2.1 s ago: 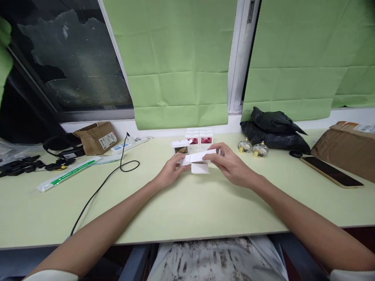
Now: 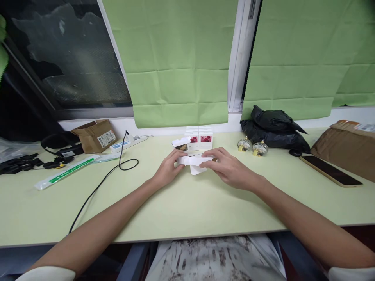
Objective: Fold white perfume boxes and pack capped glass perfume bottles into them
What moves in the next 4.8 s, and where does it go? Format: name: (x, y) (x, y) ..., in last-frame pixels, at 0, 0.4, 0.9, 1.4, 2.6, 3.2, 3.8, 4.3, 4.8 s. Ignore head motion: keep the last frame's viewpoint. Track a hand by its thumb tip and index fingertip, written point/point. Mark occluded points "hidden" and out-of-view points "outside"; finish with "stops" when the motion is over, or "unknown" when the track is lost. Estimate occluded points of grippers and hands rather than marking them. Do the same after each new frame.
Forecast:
white perfume box with gold picture: (197, 162) (197, 161) (199, 162) (201, 168) (202, 169) (202, 171) (200, 163) (197, 161) (198, 164)
left hand: (183, 164)/(188, 157) (183, 163)/(187, 156) (190, 166)/(193, 158) (192, 169)/(195, 162) (192, 170)/(193, 161) (193, 171)/(194, 162) (191, 165)/(192, 156) (191, 163)/(190, 155) (191, 166)/(191, 157)
right hand: (215, 167)/(200, 168) (215, 166)/(201, 166) (213, 163)/(203, 148) (210, 166)/(202, 158) (211, 169)/(202, 169) (210, 167)/(202, 168) (214, 162)/(204, 162) (214, 158)/(209, 160) (209, 165)/(204, 163)

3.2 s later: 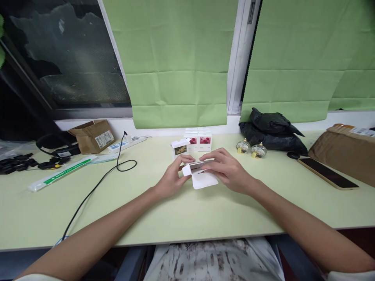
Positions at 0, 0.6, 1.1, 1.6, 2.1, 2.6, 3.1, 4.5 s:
white perfume box with gold picture: (202, 173) (199, 164) (197, 162) (197, 165) (197, 161) (195, 159) (198, 163) (198, 165)
left hand: (192, 173)/(193, 164) (191, 166)/(191, 158) (191, 165)/(190, 156) (190, 168)/(190, 158) (193, 167)/(191, 159) (195, 167)/(190, 155) (197, 171)/(191, 159) (198, 173)/(193, 157)
right hand: (210, 169)/(202, 170) (214, 164)/(204, 164) (213, 159)/(209, 161) (209, 167)/(204, 165) (211, 162)/(206, 154) (204, 168)/(217, 140) (203, 169)/(201, 162) (203, 171)/(200, 164)

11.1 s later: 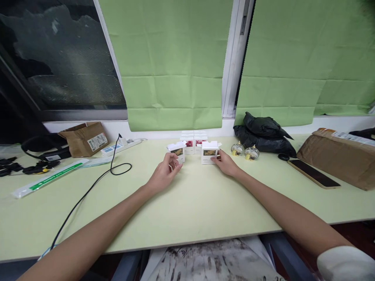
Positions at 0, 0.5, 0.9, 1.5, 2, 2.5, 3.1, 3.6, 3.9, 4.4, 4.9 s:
round glass perfume bottle: (237, 149) (237, 149) (237, 149) (237, 149) (237, 149) (238, 140) (194, 170) (194, 174) stops
left hand: (181, 165)/(178, 161) (181, 165)/(177, 161) (177, 160)/(173, 160) (169, 155)/(161, 154) (178, 161)/(173, 161) (179, 163)/(176, 163) (192, 178)/(189, 168) (192, 178)/(188, 174) stops
right hand: (212, 157)/(212, 154) (212, 158)/(212, 154) (212, 157)/(212, 153) (237, 145)/(239, 137) (238, 149)/(239, 143) (240, 141)/(240, 135) (200, 172)/(193, 162) (198, 175)/(191, 166) stops

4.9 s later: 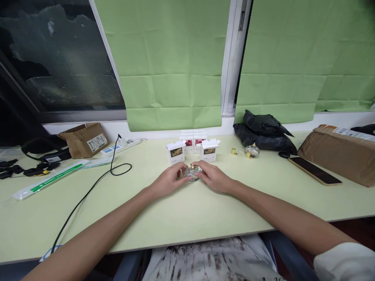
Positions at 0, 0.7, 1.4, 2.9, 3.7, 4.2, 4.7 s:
small gold spray nozzle: (237, 154) hidden hidden (199, 163) (199, 163) (195, 164) (196, 164)
right hand: (197, 174)/(190, 165) (223, 147)/(222, 146) (239, 154)/(237, 152) (202, 164)/(200, 164) (202, 163)/(198, 163) stops

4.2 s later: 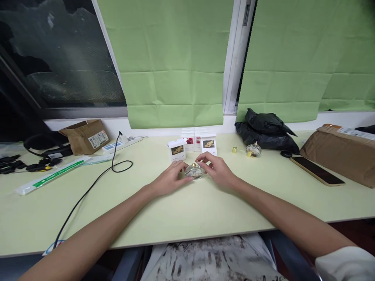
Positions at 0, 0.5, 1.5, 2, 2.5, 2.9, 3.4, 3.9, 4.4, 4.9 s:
left hand: (193, 178)/(190, 172) (193, 178)/(190, 172) (192, 175)/(190, 173) (189, 171)/(189, 173) (192, 170)/(190, 171) stops

